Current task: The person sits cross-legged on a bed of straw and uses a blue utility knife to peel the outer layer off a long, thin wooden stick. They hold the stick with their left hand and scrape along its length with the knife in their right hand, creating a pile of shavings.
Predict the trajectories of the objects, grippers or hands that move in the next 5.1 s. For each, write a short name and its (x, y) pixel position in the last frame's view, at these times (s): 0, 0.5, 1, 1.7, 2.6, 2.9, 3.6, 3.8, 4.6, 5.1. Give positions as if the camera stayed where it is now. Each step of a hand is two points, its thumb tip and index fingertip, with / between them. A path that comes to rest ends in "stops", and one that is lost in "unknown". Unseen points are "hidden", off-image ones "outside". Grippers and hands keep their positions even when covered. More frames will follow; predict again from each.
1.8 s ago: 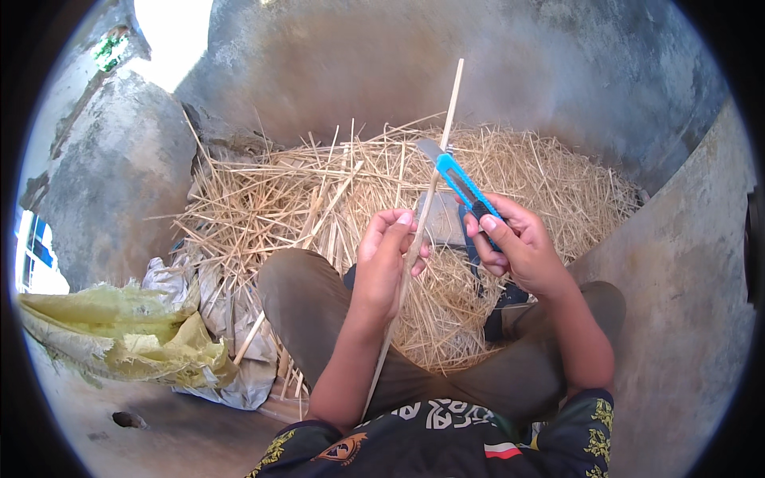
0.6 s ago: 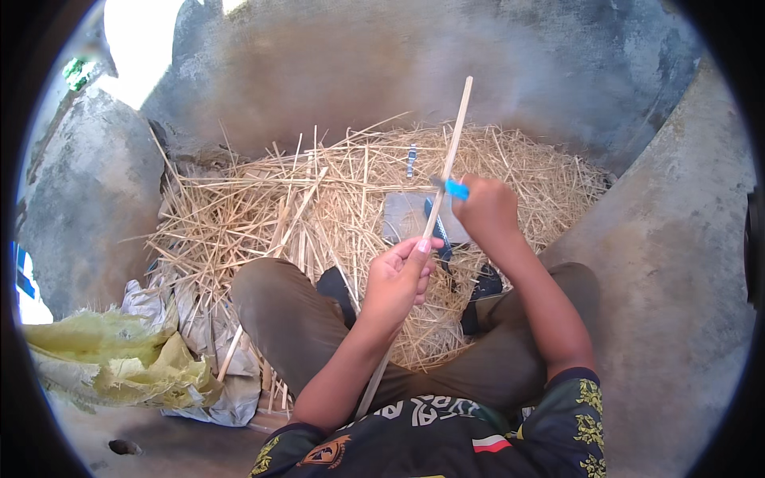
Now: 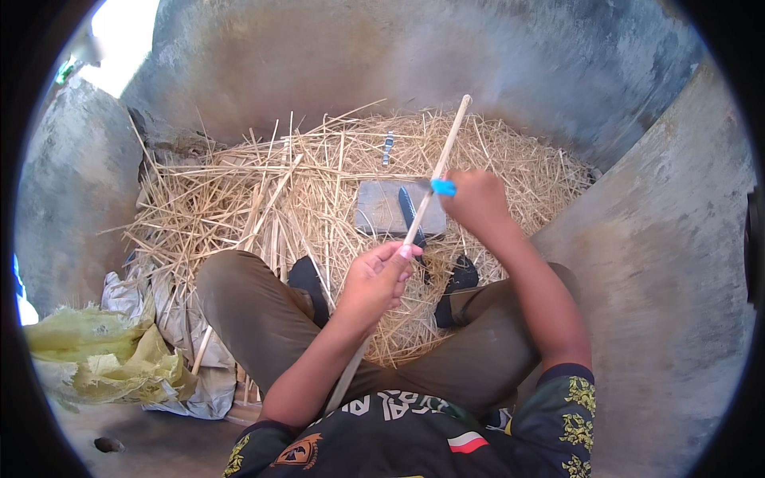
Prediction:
long thin wooden stick: (410, 237) (424, 242) (435, 249) (427, 250) (396, 225) (401, 222) (397, 226) (397, 226) (447, 270) (404, 233)
blue utility knife: (447, 189) (534, 156) (538, 151) (509, 154) (426, 200) (435, 178) (428, 194) (429, 189) (549, 132) (460, 162)
left hand: (408, 251)/(419, 253) (421, 257)/(433, 260) (432, 264)/(442, 263) (424, 258)/(435, 259) (392, 235)/(400, 253) (395, 238)/(404, 257) (386, 233)/(395, 257) (387, 233)/(397, 258) (438, 277)/(438, 305) (395, 238)/(397, 269)
right hand: (453, 183)/(458, 187) (513, 138)/(508, 149) (509, 132)/(505, 136) (486, 143)/(478, 146) (419, 196)/(435, 208) (450, 171)/(455, 179) (429, 179)/(439, 195) (433, 171)/(444, 188) (544, 140)/(547, 150) (456, 162)/(467, 173)

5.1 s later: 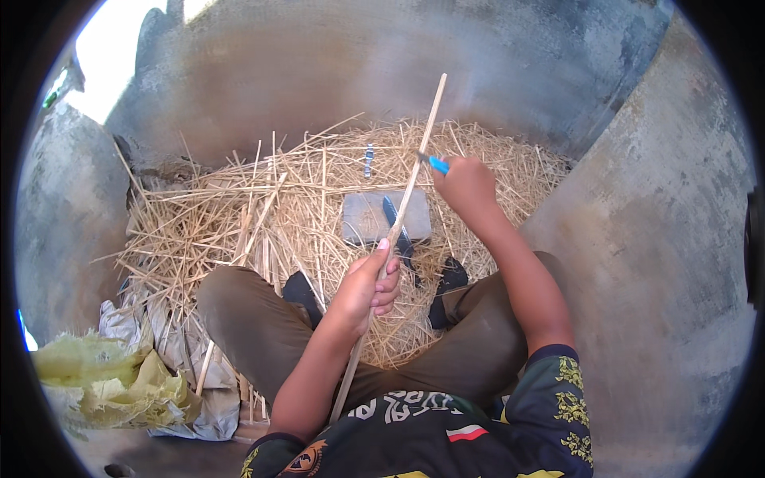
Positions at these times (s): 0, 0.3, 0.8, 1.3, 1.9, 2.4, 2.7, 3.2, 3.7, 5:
long thin wooden stick: (393, 237) (395, 237) (410, 245) (389, 235) (389, 233) (426, 250) (432, 258) (422, 248) (377, 230) (431, 262)
blue utility knife: (441, 167) (430, 176) (452, 175) (419, 193) (423, 176) (498, 134) (514, 128) (522, 139) (404, 196) (498, 140)
left hand: (386, 242)/(389, 271) (388, 246)/(393, 274) (401, 251)/(403, 281) (383, 239)/(388, 267) (380, 238)/(388, 269) (414, 258)/(416, 291) (421, 266)/(420, 298) (402, 253)/(420, 277) (372, 240)/(385, 253) (423, 273)/(428, 290)
right hand: (437, 168)/(448, 177) (430, 180)/(435, 184) (451, 182)/(462, 189) (431, 190)/(428, 194) (437, 171)/(437, 176) (502, 142)/(501, 148) (518, 140)/(519, 146) (509, 141)/(511, 155) (409, 196)/(411, 196) (502, 151)/(502, 155)

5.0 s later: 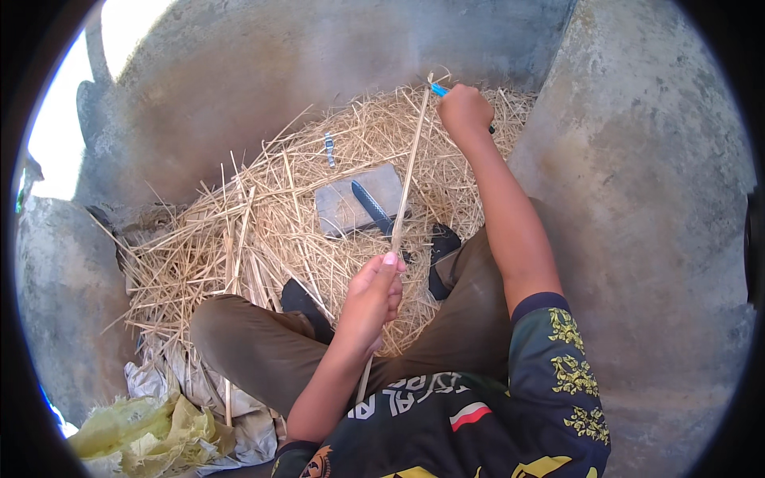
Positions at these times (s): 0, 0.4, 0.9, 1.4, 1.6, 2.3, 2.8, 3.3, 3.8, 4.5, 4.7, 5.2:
long thin wooden stick: (396, 241) (397, 247) (361, 243) (320, 234) (326, 235) (350, 243) (344, 244) (393, 257) (361, 256) (360, 256) (357, 248) (360, 241)
blue utility knife: (442, 92) (445, 90) (427, 97) (341, 203) (345, 201) (374, 163) (367, 147) (459, 95) (364, 233) (366, 223) (389, 195) (385, 210)
left hand: (389, 255)/(400, 271) (391, 263)/(402, 280) (356, 255)/(377, 262) (318, 244)/(341, 249) (324, 245)/(344, 253) (347, 254)/(367, 264) (346, 256)/(361, 264) (391, 276)/(400, 271) (362, 238)/(366, 244) (326, 241)/(353, 251) (318, 240)/(349, 248) (344, 233)/(355, 229)
right hand: (450, 102)/(451, 106) (459, 101)/(460, 103) (426, 107)/(437, 110) (347, 195)/(354, 198) (354, 190)/(359, 192) (387, 165)/(391, 168) (380, 148)/(382, 149) (454, 106)/(462, 112) (363, 232)/(377, 224) (372, 220)/(382, 217) (392, 199)/(404, 195) (380, 211)/(394, 207)

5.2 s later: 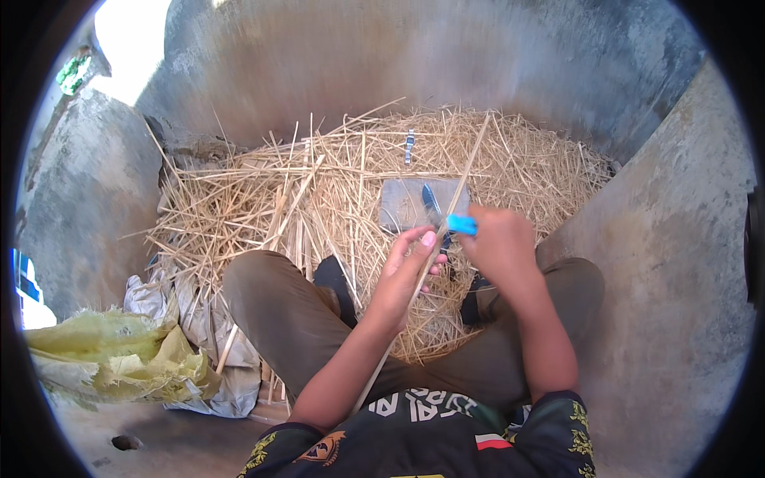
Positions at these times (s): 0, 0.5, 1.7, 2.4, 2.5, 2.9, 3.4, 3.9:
long thin wooden stick: (435, 246) (436, 255) (421, 233) (426, 237) (452, 252) (424, 245) (451, 265) (418, 236)
blue utility knife: (466, 226) (455, 227) (479, 215) (457, 202) (503, 164) (445, 223) (518, 159) (448, 191)
left hand: (426, 234)/(431, 233) (412, 235)/(437, 237) (393, 234)/(405, 237) (422, 247)/(439, 253) (442, 265)/(458, 269) (424, 255)/(432, 259) (448, 283)/(454, 281) (414, 250)/(428, 257)
right hand: (462, 225)/(475, 226) (450, 231)/(463, 232) (470, 219)/(484, 223) (468, 198)/(475, 209) (507, 175)/(511, 182) (450, 216)/(462, 229) (516, 172)/(518, 178) (450, 178)/(458, 197)

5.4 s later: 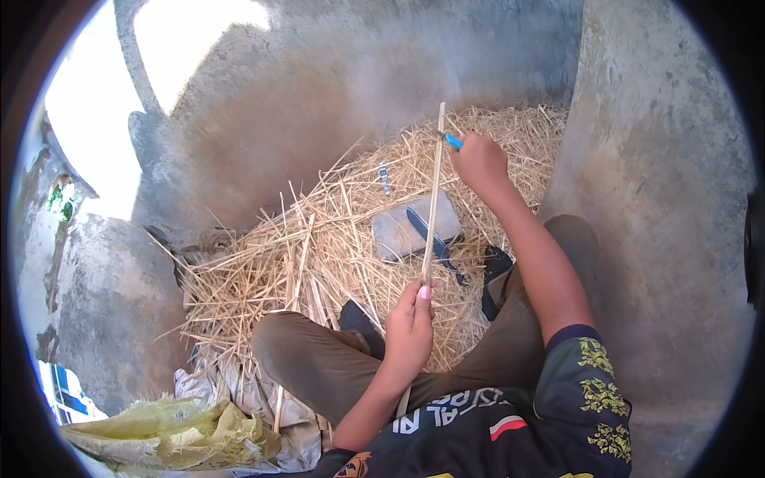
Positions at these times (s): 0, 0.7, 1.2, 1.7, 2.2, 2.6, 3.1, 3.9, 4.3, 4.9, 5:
long thin wooden stick: (426, 277) (437, 271) (396, 256) (434, 266) (400, 258) (391, 258) (425, 267) (419, 264) (395, 262) (413, 257) (410, 257)
blue utility knife: (457, 143) (479, 126) (416, 192) (474, 119) (417, 207) (408, 235) (453, 135) (441, 148) (412, 191) (434, 154) (431, 153)
left hand: (426, 290)/(434, 284) (430, 283)/(449, 293) (393, 266)/(407, 286) (430, 277)/(439, 299) (399, 267)/(408, 286) (391, 265)/(400, 283) (422, 278)/(430, 299) (413, 271)/(420, 292) (392, 271)/(401, 291) (409, 267)/(418, 287) (409, 267)/(418, 288)
right hand: (459, 152)/(463, 153) (473, 130)/(481, 143) (409, 177)/(430, 194) (482, 129)/(485, 132) (420, 203)/(435, 210) (406, 224)/(427, 237) (460, 146)/(468, 152) (446, 155)/(455, 161) (417, 191)/(429, 197) (438, 148)/(447, 160) (436, 148)/(446, 160)

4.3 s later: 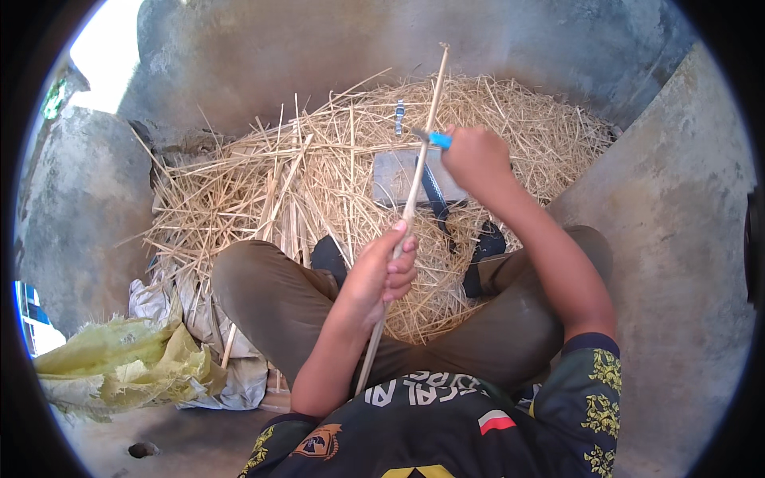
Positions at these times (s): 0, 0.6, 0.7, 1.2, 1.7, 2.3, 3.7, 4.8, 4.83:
long thin wooden stick: (408, 215) (430, 215) (427, 215) (436, 230) (442, 275) (413, 220) (413, 199) (449, 204) (451, 203)
blue utility knife: (442, 141) (476, 110) (474, 109) (502, 99) (573, 115) (496, 167) (445, 183) (516, 92) (516, 92)
left hand: (401, 224)/(406, 251) (422, 226)/(426, 252) (422, 226)/(425, 252) (431, 240)/(432, 264) (431, 283)/(434, 309) (426, 235)/(415, 208) (409, 206)/(420, 221) (443, 214)/(448, 230) (445, 214)/(449, 229)
right hand: (448, 142)/(458, 153) (483, 106)/(488, 122) (481, 105)/(487, 122) (511, 99)/(514, 109) (565, 123)/(568, 129) (486, 159)/(495, 179) (439, 163)/(448, 180) (523, 83)/(525, 96) (524, 84)/(526, 97)

